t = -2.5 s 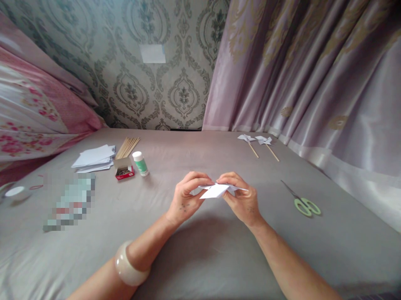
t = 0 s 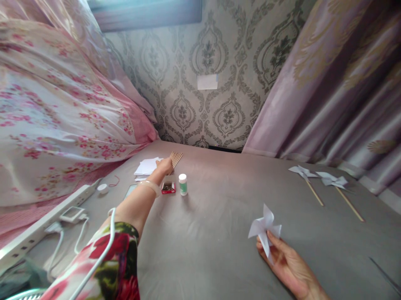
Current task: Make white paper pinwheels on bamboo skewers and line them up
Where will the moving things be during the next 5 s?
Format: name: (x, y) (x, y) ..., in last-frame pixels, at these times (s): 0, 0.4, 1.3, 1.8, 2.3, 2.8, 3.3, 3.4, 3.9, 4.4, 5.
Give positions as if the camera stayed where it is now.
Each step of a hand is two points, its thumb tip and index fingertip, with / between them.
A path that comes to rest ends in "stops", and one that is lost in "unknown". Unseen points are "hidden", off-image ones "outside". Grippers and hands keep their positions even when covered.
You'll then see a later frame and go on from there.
white paper pinwheel: (265, 227) (264, 229) (263, 229) (264, 229) (264, 228) (264, 228) (267, 219) (276, 206) (303, 184) (306, 195) (315, 204)
bamboo skewer: hidden hidden (176, 148) (226, 189) (216, 229) (216, 233) (222, 232) (235, 225) (263, 211) (280, 194) (291, 197)
right hand: (263, 236)/(266, 230) (263, 235)/(265, 230) (263, 234)/(266, 230) (263, 234)/(266, 230) (263, 233)/(266, 229) (264, 233)/(266, 229) (267, 222)/(269, 219) (276, 209)/(278, 206) (301, 184)/(298, 183) (300, 198)/(291, 194) (310, 200)/(306, 202)

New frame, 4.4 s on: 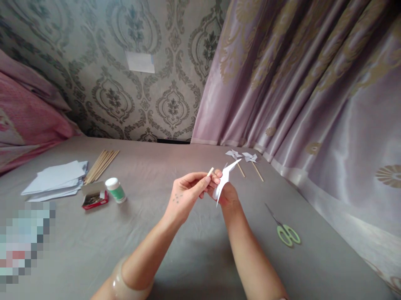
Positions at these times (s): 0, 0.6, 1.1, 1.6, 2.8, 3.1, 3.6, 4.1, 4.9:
white paper pinwheel: (225, 177) (228, 184) (228, 178) (227, 179) (219, 173) (209, 169) (203, 171) (198, 176) (194, 179)
bamboo skewer: (206, 182) (212, 182) (213, 182) (212, 182) hidden hidden hidden (186, 193) (184, 194)
left hand: (213, 180)/(213, 178) (216, 185)/(218, 182) (216, 184)/(219, 182) (216, 185)/(218, 182) (212, 182)/(214, 180) (204, 178)/(201, 186) (199, 183)/(199, 176) (195, 185)/(197, 177) (192, 186)/(192, 186)
right hand: (219, 181)/(217, 179) (223, 182)/(225, 183) (220, 183)/(224, 180) (223, 183)/(225, 180) (218, 176)/(217, 170) (208, 172)/(208, 171) (202, 173)/(202, 171) (195, 180)/(196, 182) (192, 181)/(194, 184)

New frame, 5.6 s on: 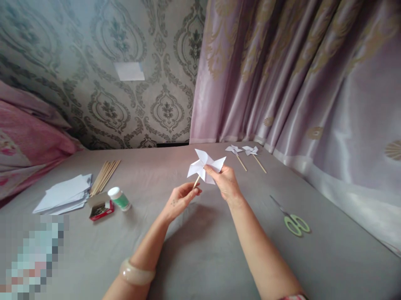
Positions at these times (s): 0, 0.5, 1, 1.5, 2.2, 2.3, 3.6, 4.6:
white paper pinwheel: (206, 166) (195, 160) (203, 164) (206, 165) (210, 168) (209, 167) (189, 188) (190, 211)
bamboo skewer: (195, 186) (195, 188) (195, 189) (197, 191) (199, 190) (199, 190) (195, 234) (188, 258)
left hand: (200, 189)/(201, 185) (199, 185)/(201, 184) (200, 186)/(202, 186) (202, 187)/(204, 188) (204, 189)/(206, 188) (204, 189)/(206, 187) (199, 212)/(196, 214) (180, 202)/(184, 199)
right hand: (204, 166)/(204, 165) (210, 162)/(208, 160) (224, 172)/(215, 152) (219, 162)/(218, 153) (209, 166)/(211, 154) (205, 169)/(210, 153) (207, 172)/(208, 161) (197, 202)/(193, 201)

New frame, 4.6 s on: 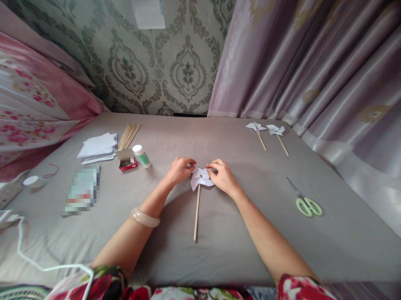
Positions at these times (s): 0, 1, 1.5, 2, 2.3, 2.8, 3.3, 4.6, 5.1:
left hand: (193, 167)/(197, 165) (198, 171)/(201, 172) (197, 173)/(200, 174) (195, 172)/(197, 173) (194, 173)/(198, 172) (199, 176)/(201, 174) (200, 174)/(201, 175) stops
right hand: (209, 169)/(205, 168) (202, 176)/(201, 172) (202, 176)/(201, 175) (207, 172)/(208, 172) (208, 176)/(204, 175) (210, 177)/(205, 176) (208, 179)/(203, 176) (200, 184)/(200, 179) (201, 181)/(200, 178)

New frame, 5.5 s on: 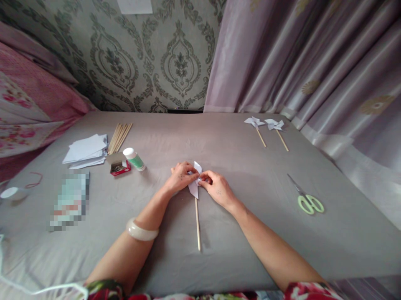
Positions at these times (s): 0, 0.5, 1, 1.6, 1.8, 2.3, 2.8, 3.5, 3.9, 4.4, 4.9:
white paper pinwheel: (195, 178) (196, 178) (204, 175) (204, 175) (204, 174) (205, 172) (205, 170) (205, 168) stops
bamboo skewer: (197, 215) (197, 215) (198, 210) (198, 208) (198, 208) (199, 205) (199, 204) (200, 200) stops
left hand: (199, 174)/(198, 176) (200, 173)/(198, 176) (199, 172)/(199, 174) (196, 170)/(200, 166) (198, 172)/(201, 170) (200, 176)/(202, 176) (203, 177)/(203, 176) (202, 176)/(200, 177) (203, 174)/(201, 176) (201, 174)/(200, 172) (202, 173)/(200, 173)
right hand: (200, 182)/(199, 178) (201, 183)/(197, 176) (215, 172)/(208, 168) (206, 185)/(206, 176) (207, 183)/(206, 175) (207, 180)/(207, 173) (207, 178)/(207, 172) (207, 176)/(208, 170) (208, 175)/(210, 170) (206, 177)/(207, 176) (206, 174)/(207, 177)

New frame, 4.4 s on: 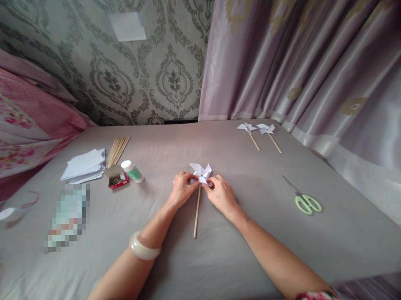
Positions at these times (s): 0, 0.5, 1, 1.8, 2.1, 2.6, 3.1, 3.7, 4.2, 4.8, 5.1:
white paper pinwheel: (202, 174) (202, 174) (202, 173) (208, 160) (201, 152) (214, 159) (203, 153) (212, 159) (216, 162) (218, 163) (218, 164)
bamboo skewer: (198, 207) (198, 207) (198, 207) (202, 193) (192, 183) (193, 181) (190, 180) (194, 183) (196, 185) stops
left hand: (199, 182)/(198, 180) (200, 181)/(198, 180) (200, 179)/(198, 180) (207, 191)/(206, 197) (194, 187)/(196, 182) (190, 189)/(195, 183) (190, 187)/(193, 183) (193, 190)/(197, 186) (194, 191)/(198, 187) stops
right hand: (204, 184)/(205, 183) (204, 182)/(205, 184) (204, 180)/(205, 184) (216, 169)/(213, 170) (236, 159)/(232, 158) (236, 162)/(234, 145) (214, 188)/(206, 192) (229, 163)/(228, 153) (219, 167)/(225, 154) (210, 171)/(225, 157) (211, 171)/(224, 159)

